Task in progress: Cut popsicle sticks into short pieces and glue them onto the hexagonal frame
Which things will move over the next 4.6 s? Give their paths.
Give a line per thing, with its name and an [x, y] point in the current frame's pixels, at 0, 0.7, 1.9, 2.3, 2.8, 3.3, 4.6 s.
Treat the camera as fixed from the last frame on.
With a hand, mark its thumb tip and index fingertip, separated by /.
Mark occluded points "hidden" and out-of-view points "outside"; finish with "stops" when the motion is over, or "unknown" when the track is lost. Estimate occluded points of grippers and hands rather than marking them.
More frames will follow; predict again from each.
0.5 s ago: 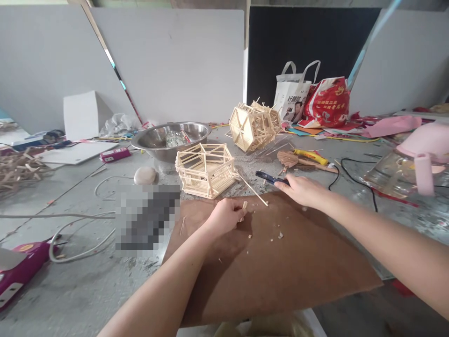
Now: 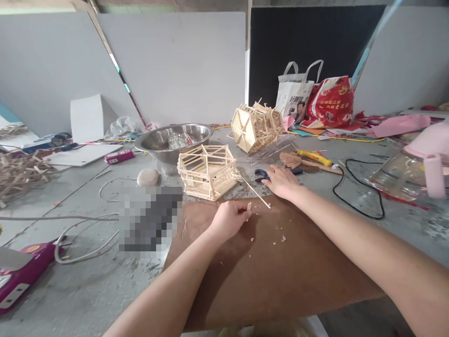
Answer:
short wooden stick: [248, 208] [252, 210] [252, 210] [252, 211] [233, 198] [214, 193] [218, 187]
left hand: [251, 213]/[250, 219] [252, 215]/[249, 223] [252, 214]/[250, 223] [252, 214]/[249, 223] [238, 202]/[236, 210] [221, 191]/[220, 196] [221, 186]/[220, 188]
right hand: [263, 180]/[265, 173] [242, 182]/[242, 183] [231, 181]/[229, 185] [230, 193]/[229, 192] stops

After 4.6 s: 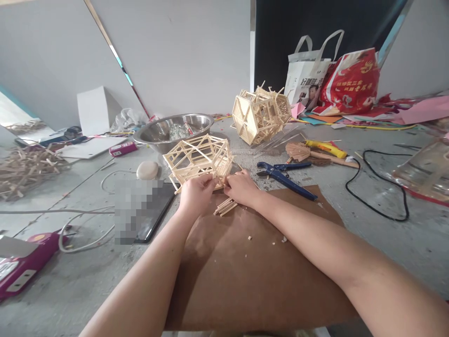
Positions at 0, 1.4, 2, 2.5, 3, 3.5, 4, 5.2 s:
left hand: [217, 180]/[217, 182] [218, 182]/[216, 191] [218, 182]/[214, 192] [218, 182]/[217, 188] [218, 183]/[216, 190] [217, 183]/[215, 192] [217, 184]/[216, 191] [210, 174]/[211, 179]
right hand: [226, 187]/[227, 187] [230, 186]/[228, 189] [226, 185]/[227, 175] [225, 185]/[224, 174] [229, 182]/[229, 183] [229, 180]/[230, 184] [228, 181]/[230, 185] [223, 187]/[223, 190]

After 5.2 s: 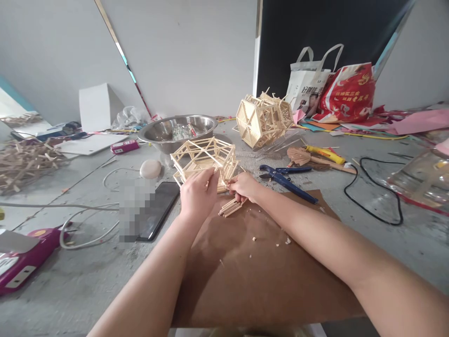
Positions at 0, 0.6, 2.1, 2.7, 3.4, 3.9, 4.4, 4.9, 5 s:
left hand: [217, 174]/[216, 179] [213, 173]/[214, 181] [212, 173]/[214, 177] [222, 180]/[220, 186] [227, 180]/[223, 190] [225, 179]/[222, 188] [227, 179]/[223, 188] [227, 178]/[226, 184] [227, 178]/[226, 184]

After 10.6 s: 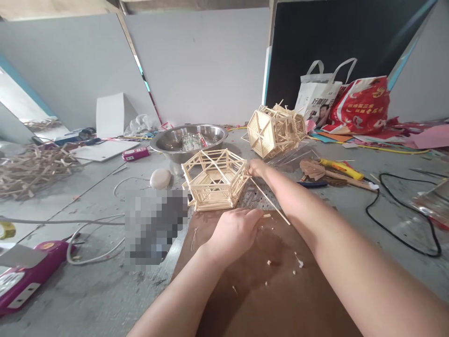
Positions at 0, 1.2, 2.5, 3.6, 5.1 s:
blue cutting pliers: [306, 184] [306, 184] [306, 184] [306, 184] [325, 168]
thin wooden stick: hidden [274, 228] [270, 230] [270, 230] [262, 204]
left hand: [257, 221]/[259, 224] [275, 230]/[273, 238] [278, 234]/[275, 235] [279, 233]/[271, 240] [270, 218]/[273, 220]

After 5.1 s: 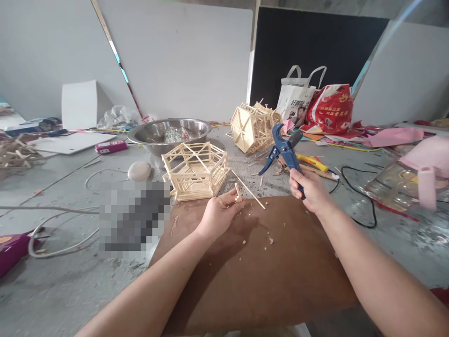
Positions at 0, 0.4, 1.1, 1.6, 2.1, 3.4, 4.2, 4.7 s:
blue cutting pliers: [287, 157] [271, 165] [277, 173] [285, 174] [260, 195] [257, 200] [277, 227] [277, 226]
thin wooden stick: [238, 192] [237, 191] [249, 209] [237, 185] [235, 187] [243, 188] [253, 208] [250, 210]
left hand: [245, 204]/[247, 206] [243, 204]/[247, 206] [253, 214]/[259, 216] [239, 201]/[238, 211] [234, 198]/[232, 208] [238, 202]/[237, 209] [248, 215]/[245, 224] [248, 216]/[244, 224]
right hand: [290, 171]/[292, 180] [280, 189]/[279, 197] [300, 182]/[259, 180] [273, 195]/[273, 179] [264, 207]/[261, 184] [269, 211]/[261, 198] [261, 217]/[282, 238] [269, 231]/[281, 238]

